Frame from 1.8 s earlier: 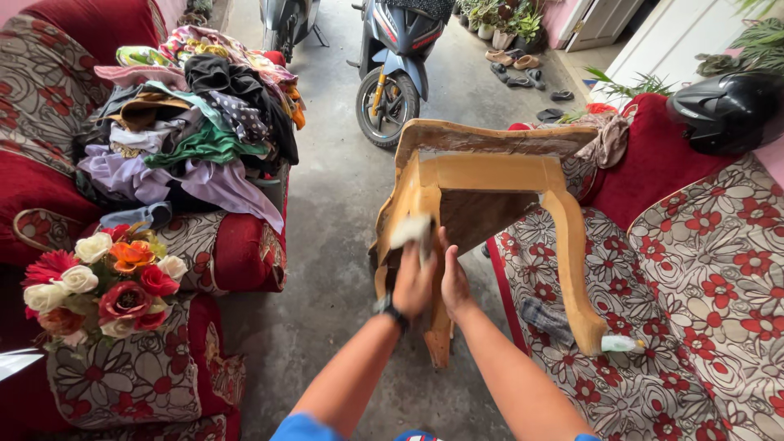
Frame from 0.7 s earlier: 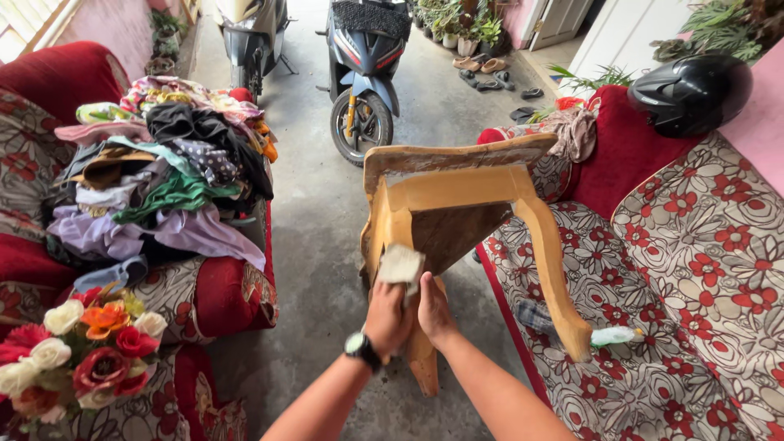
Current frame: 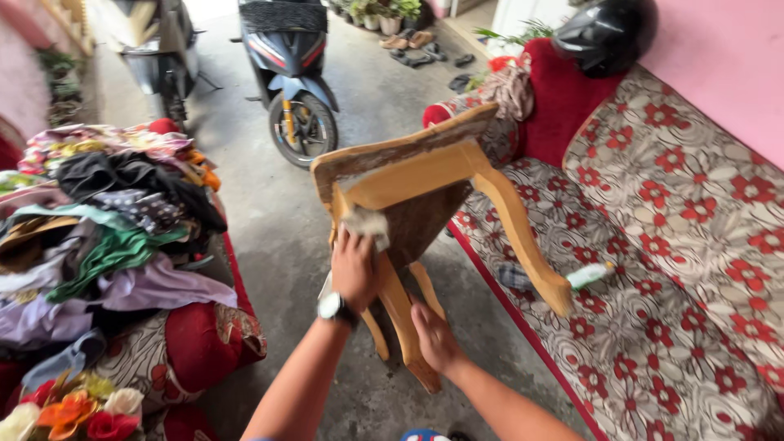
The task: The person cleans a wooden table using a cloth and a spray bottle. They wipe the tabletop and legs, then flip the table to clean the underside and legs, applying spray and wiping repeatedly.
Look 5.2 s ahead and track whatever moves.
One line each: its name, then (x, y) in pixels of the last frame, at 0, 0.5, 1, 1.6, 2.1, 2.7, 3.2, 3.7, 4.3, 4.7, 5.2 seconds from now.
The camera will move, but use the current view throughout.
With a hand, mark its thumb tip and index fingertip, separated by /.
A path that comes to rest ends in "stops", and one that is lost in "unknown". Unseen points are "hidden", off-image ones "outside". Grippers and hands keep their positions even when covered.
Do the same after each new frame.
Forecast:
beige cleaning cloth: (365, 227) (435, 324) (443, 274) (405, 291) (540, 196) (486, 204) (503, 237) (478, 195) (504, 250) (490, 213) (510, 277)
left hand: (380, 253)/(373, 233) (440, 374)/(445, 340) (401, 330)/(381, 268) (373, 247)/(347, 227) (380, 246)/(355, 224) (380, 249)/(364, 224) (383, 250)/(352, 224) (383, 253)/(370, 232) (382, 254)/(373, 236) stops
right hand: (416, 307)/(406, 293) (430, 389)/(432, 339) (448, 281)/(447, 268) (411, 318)/(407, 297) (547, 217)/(554, 191) (498, 227)/(496, 189) (511, 257)/(510, 220) (489, 215)/(484, 177) (519, 273)/(510, 231) (498, 239)/(498, 197) (531, 288)/(507, 258)

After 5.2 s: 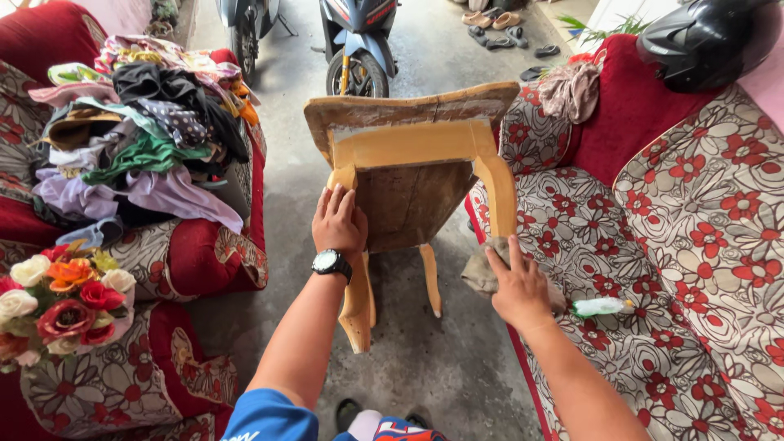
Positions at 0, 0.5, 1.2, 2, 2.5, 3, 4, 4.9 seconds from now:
beige cleaning cloth: (486, 269) (472, 189) (478, 275) (479, 201) (458, 261) (484, 284) (503, 322) (566, 282)
left hand: (355, 208)/(351, 190) (352, 207)/(348, 188) (382, 214)/(367, 183) (477, 216)/(474, 195) (446, 282)/(455, 257) (488, 301)/(489, 281) (494, 339)/(494, 316) (581, 300)/(569, 273)
right hand: (505, 286)/(489, 249) (480, 209)/(481, 170) (492, 282)/(486, 261) (512, 239)/(519, 205) (525, 237)/(520, 207) (524, 238)/(513, 209) (519, 244)/(510, 216) (561, 299)/(571, 273)

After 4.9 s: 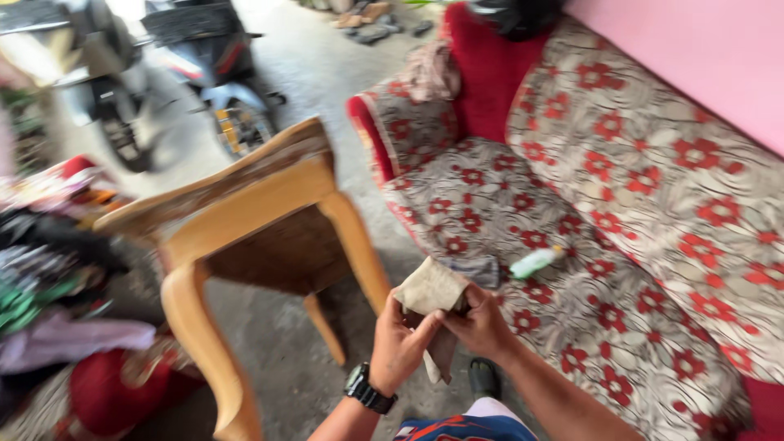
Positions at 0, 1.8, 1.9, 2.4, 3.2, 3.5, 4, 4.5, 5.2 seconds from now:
beige cleaning cloth: (431, 295) hidden hidden hidden (506, 231) (502, 252) (346, 332) (249, 417) (259, 382)
plastic bottle with yellow cap: (535, 261) (552, 253) (552, 250) (566, 228) (576, 137) (530, 147) (282, 165) (211, 188) (299, 147)
right hand: (439, 310)/(440, 280) (530, 241)/(535, 242) (530, 242)/(530, 236) (544, 229)/(555, 215) (535, 164)/(560, 148) (511, 178)/(534, 155) (327, 169)/(288, 162) (219, 205)/(215, 207) (305, 156)/(303, 160)

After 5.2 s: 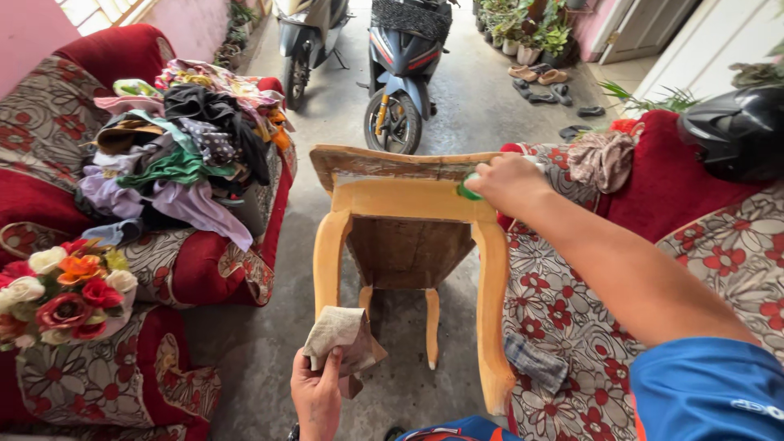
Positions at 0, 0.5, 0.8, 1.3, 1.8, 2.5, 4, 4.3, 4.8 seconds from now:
beige cleaning cloth: (343, 343) (372, 330) (372, 330) (278, 358) (238, 401) (259, 367) (339, 313) (477, 311) (582, 327)
plastic bottle with yellow cap: (492, 179) (531, 249) (534, 295) (386, 245) (372, 311) (412, 213) (573, 306) (607, 357) (619, 361)
left hand: (335, 351)/(329, 341) (364, 338)/(361, 325) (362, 338)/(359, 324) (248, 367)/(235, 356) (190, 417)/(174, 405) (223, 376)/(209, 365) (327, 318)/(316, 298) (460, 312)/(457, 290) (570, 327)/(567, 316)
right hand: (487, 187)/(481, 188) (545, 253)/(523, 247) (545, 302)/(518, 293) (399, 258)/(372, 251) (374, 332)/(351, 334) (408, 229)/(393, 220) (583, 326)/(593, 292) (633, 369)/(641, 349) (668, 370)/(673, 369)

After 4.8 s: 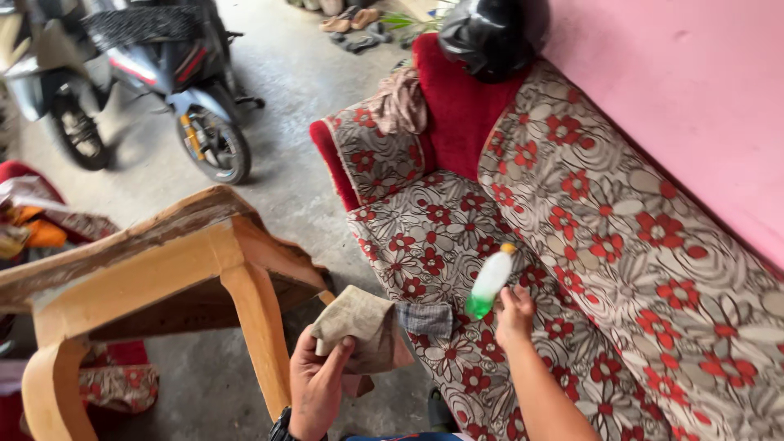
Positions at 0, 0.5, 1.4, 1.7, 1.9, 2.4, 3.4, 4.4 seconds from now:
beige cleaning cloth: (361, 331) (333, 344) (297, 390) (275, 377) (264, 406) (234, 337) (240, 344) (273, 413)
plastic bottle with yellow cap: (490, 281) (431, 273) stops
left hand: (347, 339)/(344, 326) (319, 355)/(313, 339) (276, 410)/(261, 382) outside outside outside outside outside
right hand: (502, 287)/(509, 282) (467, 317)/(482, 304) (308, 429)/(298, 403) (289, 388)/(275, 371) (277, 428)/(270, 386) (259, 357)/(228, 318) (265, 357)/(234, 331) (312, 416)/(263, 399)

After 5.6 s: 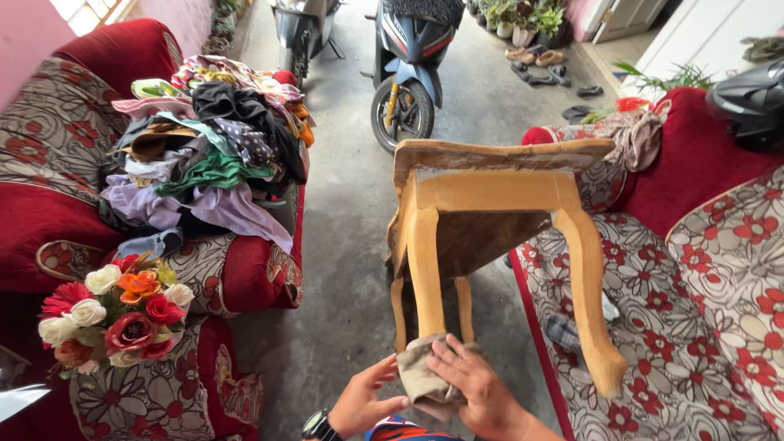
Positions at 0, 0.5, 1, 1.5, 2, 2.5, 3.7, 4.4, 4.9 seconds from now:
beige cleaning cloth: (430, 374) (405, 262) (428, 202) (489, 188) (429, 187) (543, 179) (411, 273) (399, 271) (394, 230)
left hand: (408, 403)/(397, 352) (441, 372)/(408, 313) (445, 367)/(410, 303) (452, 277)/(410, 231) (437, 272)/(417, 228) (439, 272)/(420, 227) (419, 303)/(415, 282) (401, 306)/(406, 268) (385, 241)/(392, 218)
right hand: (448, 394)/(427, 360) (422, 271)/(403, 244) (452, 210)/(446, 205) (492, 207)/(506, 186) (453, 196)/(440, 191) (563, 188)/(559, 187) (408, 292)/(394, 274) (415, 266)/(407, 249) (430, 287)/(441, 264)

